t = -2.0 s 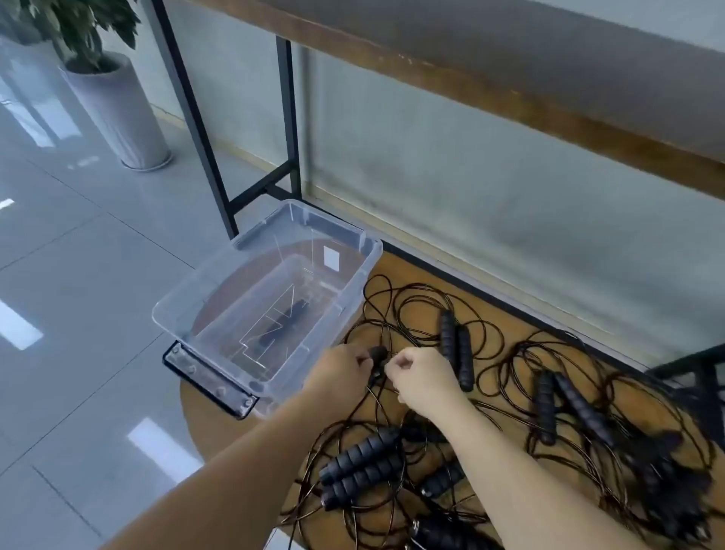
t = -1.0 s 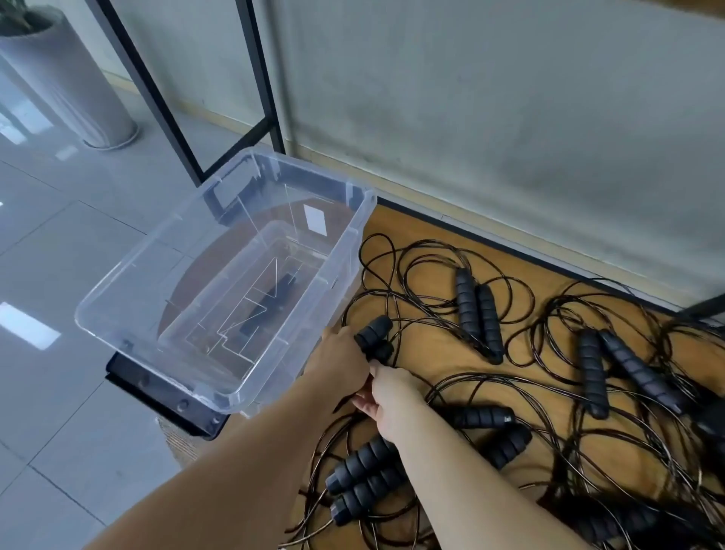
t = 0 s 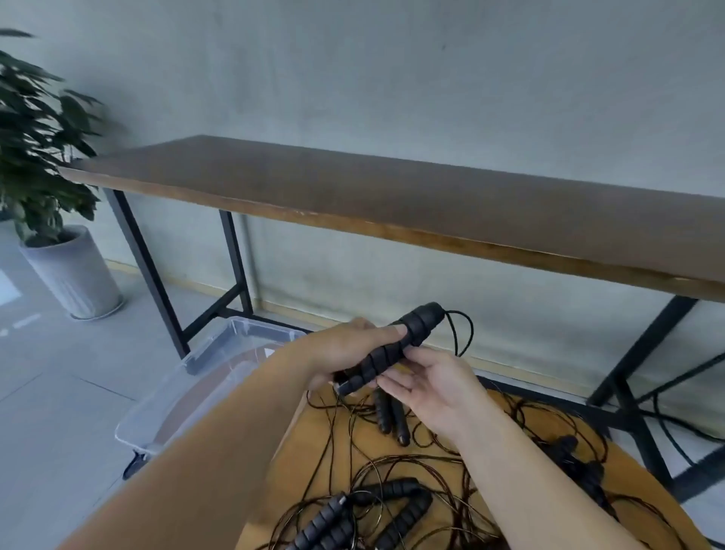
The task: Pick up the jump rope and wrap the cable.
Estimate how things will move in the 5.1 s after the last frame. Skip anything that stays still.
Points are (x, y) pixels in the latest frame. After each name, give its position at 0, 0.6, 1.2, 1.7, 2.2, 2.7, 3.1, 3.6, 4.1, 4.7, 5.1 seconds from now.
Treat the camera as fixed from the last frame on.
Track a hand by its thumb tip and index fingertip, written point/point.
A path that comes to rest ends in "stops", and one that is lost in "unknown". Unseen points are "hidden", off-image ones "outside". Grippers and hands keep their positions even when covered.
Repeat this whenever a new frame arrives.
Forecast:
black jump rope with foam handles: (389, 350) (458, 334) (451, 322) (440, 314) (430, 310) (441, 316) (436, 284) (457, 253) (462, 278) (442, 300) (412, 303)
left hand: (410, 327)/(398, 350) (461, 341)/(448, 343) (454, 350)/(431, 319) (431, 331)/(430, 281) (422, 329)/(420, 272) (435, 337)/(430, 303) (436, 303)/(415, 292) (465, 254)/(443, 282) (475, 269)/(463, 305) (443, 333)/(435, 297) (410, 339)/(414, 289)
right hand: (399, 351)/(385, 342) (451, 355)/(439, 334) (507, 350)/(495, 351) (465, 296)/(455, 296) (465, 292)/(455, 297) (474, 294)/(461, 298) (517, 294)/(482, 305) (479, 292)/(438, 318) (434, 304)/(416, 353) (454, 343)/(461, 353) (409, 300)/(414, 301)

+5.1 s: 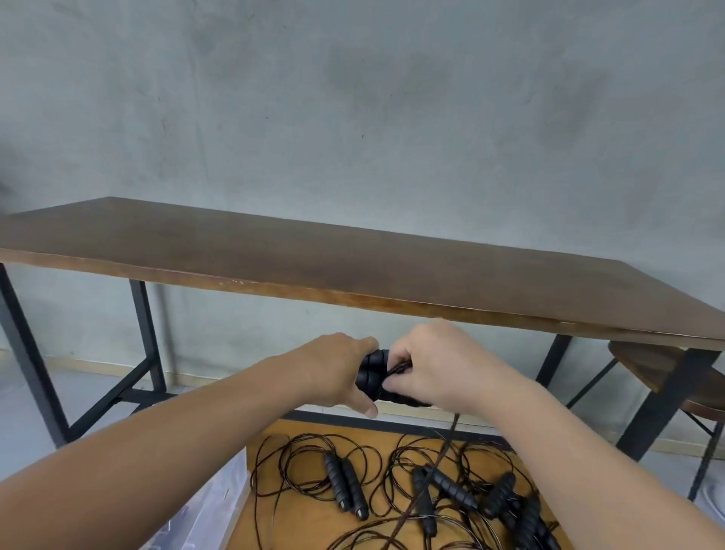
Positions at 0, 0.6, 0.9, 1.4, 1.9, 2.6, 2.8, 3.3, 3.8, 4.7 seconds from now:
black jump rope with foam handles: (376, 375) (370, 335) (344, 316) (333, 345) (359, 368) (370, 356) (353, 345) (345, 375) (367, 392) (360, 349)
left hand: (378, 411)/(374, 361) (355, 372)/(347, 346) (340, 350)/(342, 291) (321, 370)/(330, 330) (332, 392)/(352, 357) (362, 396)/(372, 327) (348, 379)/(354, 331) (334, 389)/(347, 342) (345, 416)/(364, 382) (363, 364)/(350, 321)
right hand: (378, 376)/(381, 376) (360, 322)/(352, 322) (335, 348)/(322, 361) (338, 352)/(349, 371) (351, 340)/(356, 339) (346, 351)/(348, 360) (348, 373)/(337, 387) (351, 390)/(355, 403) (361, 359)/(370, 363) (360, 377)/(344, 390)

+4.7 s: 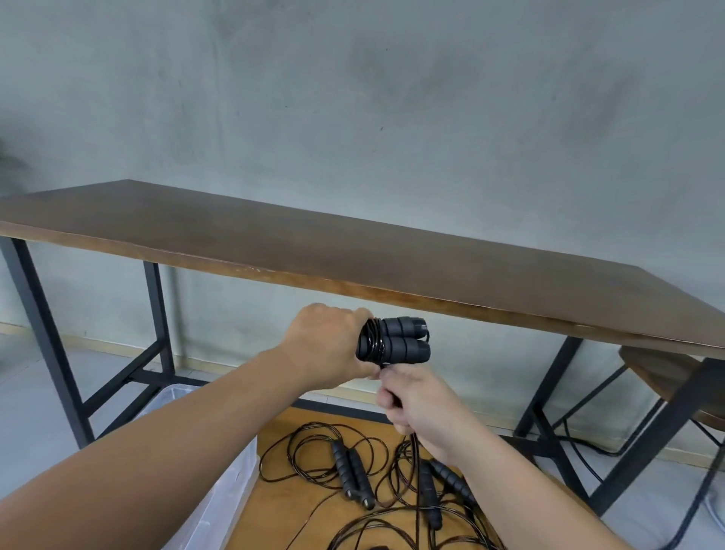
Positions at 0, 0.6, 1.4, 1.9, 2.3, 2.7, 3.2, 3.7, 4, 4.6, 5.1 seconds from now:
black jump rope with foam handles: (383, 341) (391, 384) (417, 401) (403, 359) (394, 356) (400, 386) (422, 411) (416, 391) (406, 368) (395, 370) (410, 380)
left hand: (386, 356)/(374, 313) (368, 381)/(378, 357) (424, 431)/(410, 384) (406, 381)/(421, 335) (386, 362)/(401, 314) (395, 384)/(406, 351) (442, 438)/(425, 390) (441, 427)/(436, 329) (432, 398)/(433, 333) (405, 379)/(407, 323) (434, 399)/(427, 343)
right hand: (383, 368)/(367, 381) (399, 407)/(403, 421) (416, 366)/(421, 370) (418, 366)/(412, 370) (391, 388)/(385, 419) (404, 403)/(407, 409) (418, 386)/(428, 377) (419, 350)/(408, 366) (426, 371)/(411, 385) (388, 404)/(392, 426) (416, 371)/(424, 365)

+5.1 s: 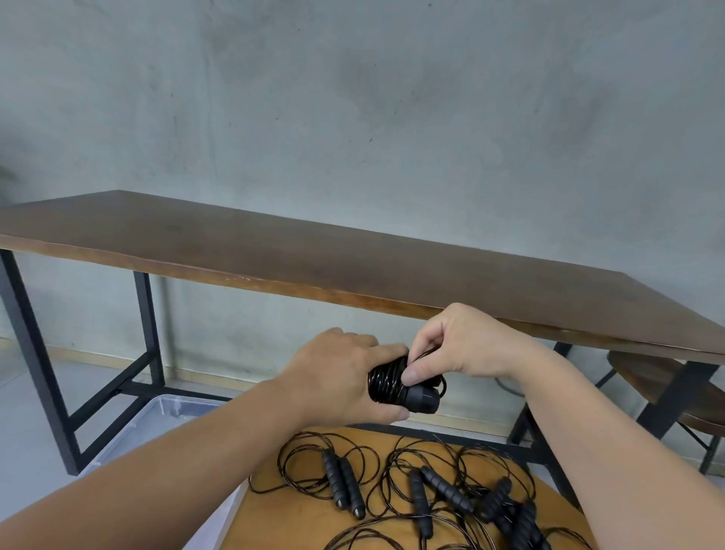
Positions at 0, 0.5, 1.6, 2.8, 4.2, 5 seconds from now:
black jump rope with foam handles: (392, 384) (398, 390) (367, 360) (392, 389) (374, 374) (371, 384)
left hand: (416, 403)/(410, 348) (419, 419)/(424, 366) (380, 383)/(384, 321) (419, 406)/(418, 359) (400, 378)/(393, 337) (396, 390)/(389, 361)
right hand: (398, 375)/(405, 369) (407, 354)/(416, 365) (373, 409)/(378, 441) (399, 360)/(411, 368) (398, 359)/(380, 372) (400, 367)/(382, 383)

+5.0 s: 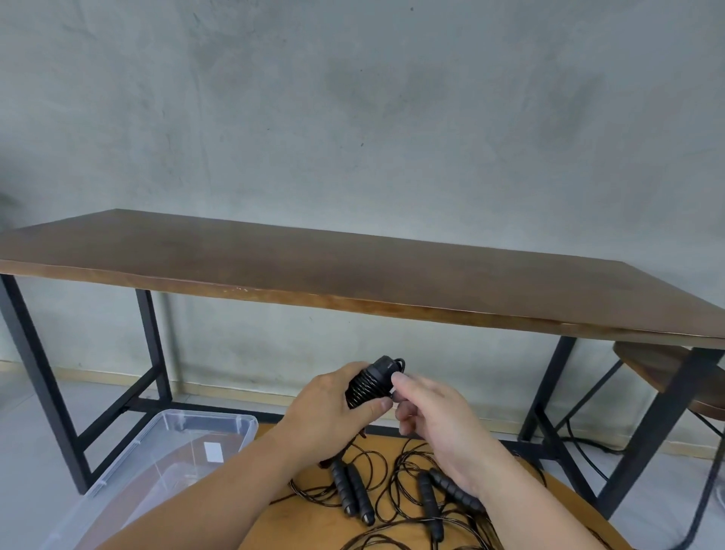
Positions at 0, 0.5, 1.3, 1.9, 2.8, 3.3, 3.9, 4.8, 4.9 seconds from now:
black jump rope with foam handles: (366, 389) (359, 389) (372, 394) (382, 401) (358, 397) (375, 411) (376, 413) (383, 412) (380, 409)
left hand: (391, 394)/(383, 365) (387, 376)/(384, 382) (401, 391)/(402, 387) (413, 403)/(413, 395) (387, 400)/(383, 386) (397, 423)/(389, 388) (402, 422)/(398, 398) (413, 419)/(410, 398) (409, 416)/(406, 392)
right hand: (393, 371)/(376, 387) (385, 393)/(380, 364) (412, 375)/(413, 389) (431, 382)/(423, 377) (421, 383)/(416, 379) (410, 385)/(401, 394) (422, 395)/(429, 381) (424, 411)/(414, 405) (425, 403)/(412, 401)

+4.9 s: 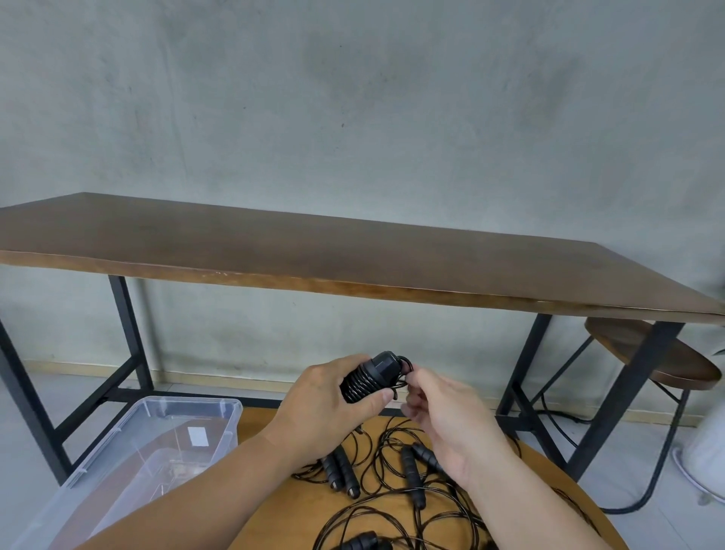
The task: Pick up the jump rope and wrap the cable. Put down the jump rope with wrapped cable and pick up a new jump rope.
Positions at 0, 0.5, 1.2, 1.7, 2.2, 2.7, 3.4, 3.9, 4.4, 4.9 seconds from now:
black jump rope with foam handles: (362, 383) (361, 384) (361, 380) (348, 374) (350, 372) (360, 369) (327, 433) (283, 491) (259, 510) (252, 511)
left hand: (390, 388)/(388, 366) (390, 391)/(387, 365) (390, 387)/(384, 355) (381, 372)/(366, 351) (366, 334)/(360, 335) (381, 376)/(360, 339) (305, 428)/(321, 407) (257, 507)/(280, 485) (243, 527)/(257, 503) (238, 532)/(242, 506)
right hand: (405, 376)/(393, 375) (405, 371)/(419, 347) (406, 382)/(399, 369) (412, 379)/(398, 369) (415, 388)/(407, 378) (384, 363)/(366, 361) (344, 407)/(335, 398) (280, 491)/(284, 474) (256, 516)/(261, 514) (247, 516)/(256, 521)

